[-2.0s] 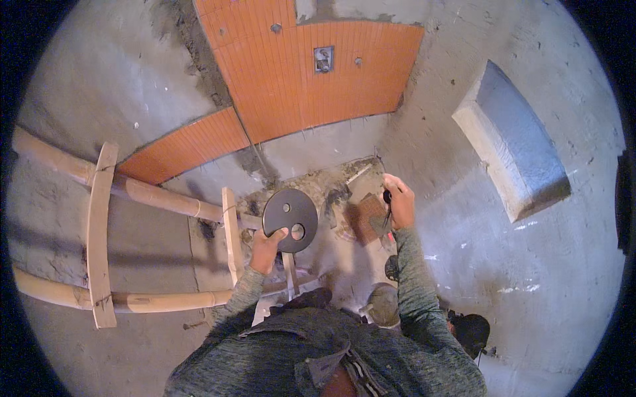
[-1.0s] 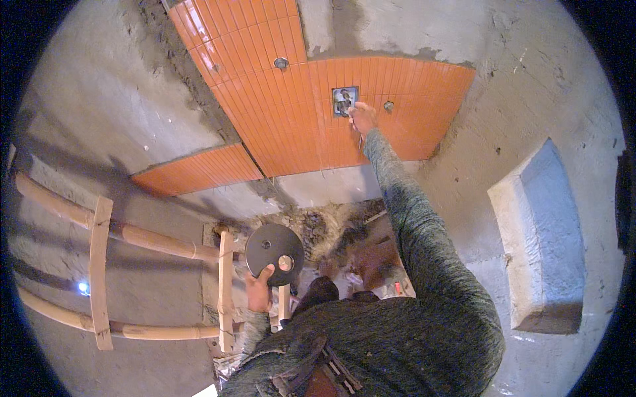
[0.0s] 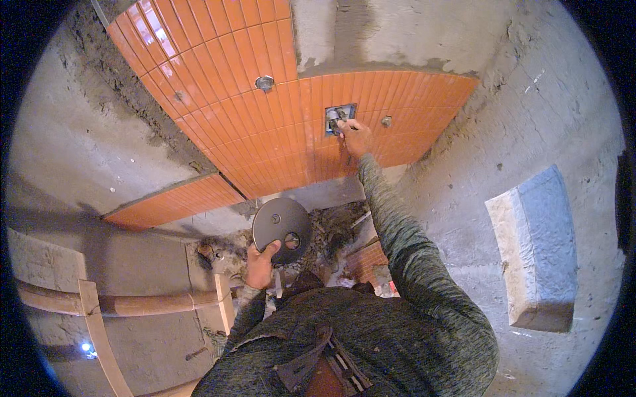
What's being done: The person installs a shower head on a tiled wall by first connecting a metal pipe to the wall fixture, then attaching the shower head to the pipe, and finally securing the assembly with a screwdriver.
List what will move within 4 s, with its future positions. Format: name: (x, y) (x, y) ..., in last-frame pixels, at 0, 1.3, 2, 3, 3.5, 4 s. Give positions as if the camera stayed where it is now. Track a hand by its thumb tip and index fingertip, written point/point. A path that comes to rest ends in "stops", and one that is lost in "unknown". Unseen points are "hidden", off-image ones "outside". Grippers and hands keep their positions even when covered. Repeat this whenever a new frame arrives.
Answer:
round dark cover plate with two holes: (282, 230) (279, 218) (280, 214) (276, 207) (278, 199) (284, 195)
dark faucet handle with thin lever: (342, 132) (343, 130) (363, 129) (341, 125) (342, 123) (343, 128)
left hand: (277, 243)/(279, 238) (273, 229)/(276, 227) (275, 227)/(275, 223) (270, 219)/(270, 214) (270, 211)/(270, 205) (277, 206)/(277, 200)
right hand: (340, 124)/(341, 128) (345, 121)/(346, 123) (367, 111)/(364, 114) (340, 129)/(342, 130) (367, 115)/(368, 118) (351, 150)/(350, 151)

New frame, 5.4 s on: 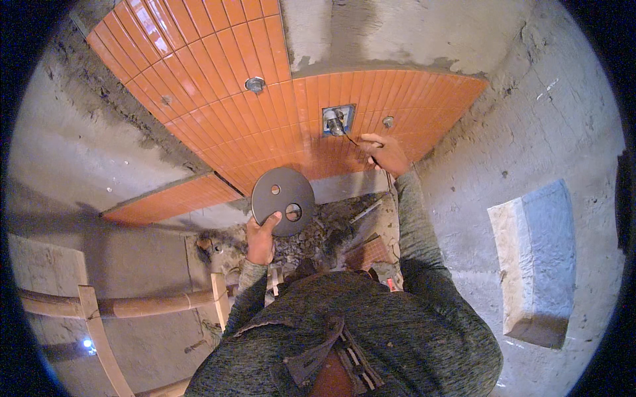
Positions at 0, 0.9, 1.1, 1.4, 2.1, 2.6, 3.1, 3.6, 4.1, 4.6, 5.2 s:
round dark cover plate with two holes: (282, 201) (270, 205) (275, 200) (272, 203) (260, 214) (288, 194) (339, 148) (341, 132) (338, 128) (337, 126) (336, 123)
dark faucet handle with thin lever: (338, 129) (336, 140) (337, 132) (339, 136) (335, 177) (387, 204) (366, 180) (366, 163) (364, 155) (362, 153) (361, 151)
left hand: (278, 214)/(276, 205) (265, 217)/(265, 212) (269, 213)/(269, 206) (266, 215)/(266, 208) (257, 227)/(257, 220) (284, 206)/(284, 197) (333, 159)/(334, 143) (329, 139)/(316, 126) (328, 133)/(312, 120) (328, 130)/(309, 121) (325, 128)/(308, 119)
right hand: (367, 145)/(362, 143) (335, 126)/(336, 128) (338, 125)/(342, 127) (345, 124)/(349, 128) (336, 166)/(337, 169) (383, 210)/(387, 202) (357, 162)/(355, 158) (359, 146)/(358, 142) (358, 136)/(357, 134) (356, 133)/(357, 130) (356, 129)/(357, 127)

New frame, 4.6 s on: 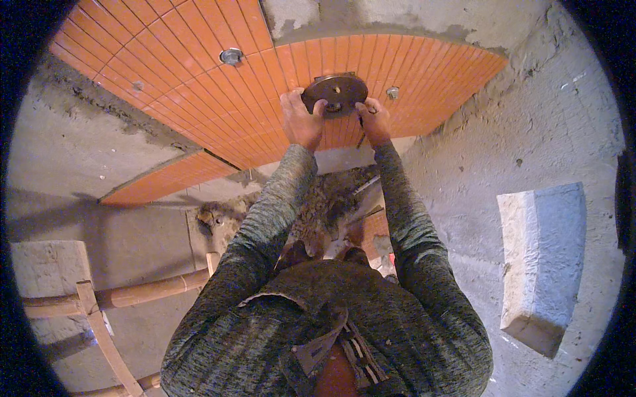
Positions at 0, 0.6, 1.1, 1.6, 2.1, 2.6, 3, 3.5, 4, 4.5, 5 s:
dark faucet handle with thin lever: (363, 126) (362, 124) (363, 125) (365, 126) (364, 128) (369, 111) (370, 110) (371, 110) (368, 104) (364, 115) (360, 125)
left hand: (323, 102)/(302, 92) (321, 100)/(301, 91) (319, 100)/(301, 91) (320, 94)/(302, 94) (319, 93)/(301, 95) (317, 90)/(298, 89) (319, 90)/(299, 89) (318, 89)/(298, 90) (317, 91)/(300, 87) (320, 105)/(304, 83) (322, 106)/(313, 81)
right hand: (357, 104)/(358, 101) (357, 101)/(357, 98) (353, 100)/(359, 99) (355, 100)/(362, 102) (352, 102)/(366, 102) (349, 95)/(363, 99) (348, 94)/(364, 98) (349, 93)/(365, 98) (346, 94)/(362, 99) stops

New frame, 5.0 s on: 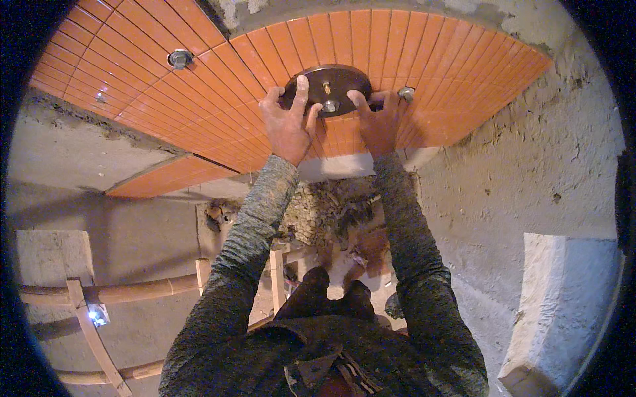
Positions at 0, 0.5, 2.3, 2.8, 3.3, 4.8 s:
dark faucet handle with thin lever: (366, 132) (363, 140) (321, 110) (321, 108) (320, 111) (332, 114)
left hand: (318, 109)/(302, 79) (321, 109)/(301, 81) (316, 106)/(312, 81) (314, 94)/(305, 90) (312, 89)/(310, 97) (319, 109)/(313, 82)
right hand: (346, 100)/(373, 99) (354, 144)/(358, 138) (325, 123)/(346, 103) (331, 121)/(350, 105) (327, 127)/(338, 105) (337, 129)/(347, 119)

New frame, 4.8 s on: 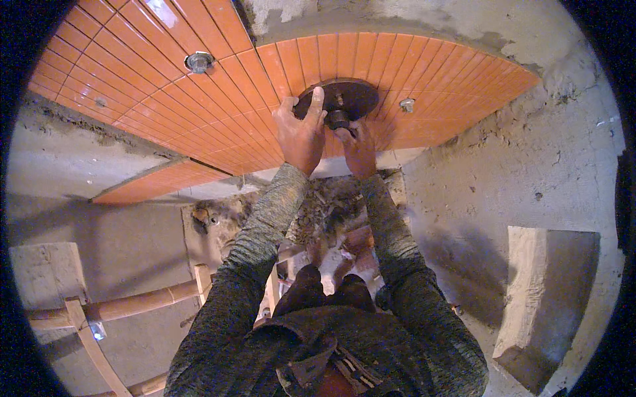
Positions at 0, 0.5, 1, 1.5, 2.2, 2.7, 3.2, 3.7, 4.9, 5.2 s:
round dark cover plate with two holes: (336, 101) (334, 101) (335, 102) (335, 100) (335, 99) (325, 93) (332, 98) (336, 98) (345, 100) (345, 99)
small dark cylindrical knob: hidden hidden hidden hidden hidden (446, 321) (442, 321) (463, 319) (355, 109) (355, 106)
left hand: (323, 115)/(321, 89) (320, 114)/(317, 90) (320, 114)/(318, 91) (320, 113)/(318, 89) (319, 110)/(318, 85) (304, 100)/(295, 75) (311, 101)/(297, 77) (315, 103)/(304, 79) (324, 103)/(314, 91) (323, 102)/(315, 92)
right hand: (336, 133)/(345, 123) (338, 131)/(341, 128) (336, 129)/(338, 131) (336, 128)/(339, 128) (340, 128)/(346, 121) (402, 255)/(412, 248) (441, 331)/(463, 326) (465, 348)/(479, 317) (342, 122)/(359, 104) (336, 116)/(357, 100)

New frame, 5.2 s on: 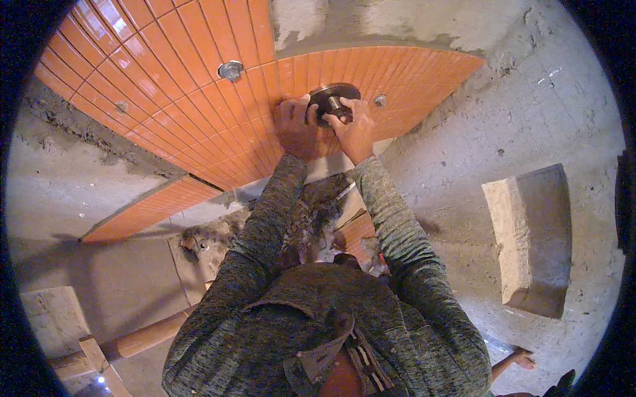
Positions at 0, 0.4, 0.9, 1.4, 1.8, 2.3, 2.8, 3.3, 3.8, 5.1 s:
left hand: (314, 106)/(307, 98) (313, 108)/(307, 99) (313, 108)/(306, 101) (304, 114)/(294, 109) (313, 116)/(308, 105) (300, 106)/(325, 104) (303, 105)/(317, 104) (304, 109)/(311, 101) (304, 103)/(319, 100) (307, 103)/(319, 105)
right hand: (326, 117)/(343, 102) (325, 115)/(343, 102) (325, 114)/(343, 100) (322, 113)/(343, 98) (321, 112)/(343, 97) (320, 113)/(342, 97) (322, 114)/(341, 99) (322, 113)/(342, 99) (321, 110)/(343, 101) (329, 110)/(339, 120)

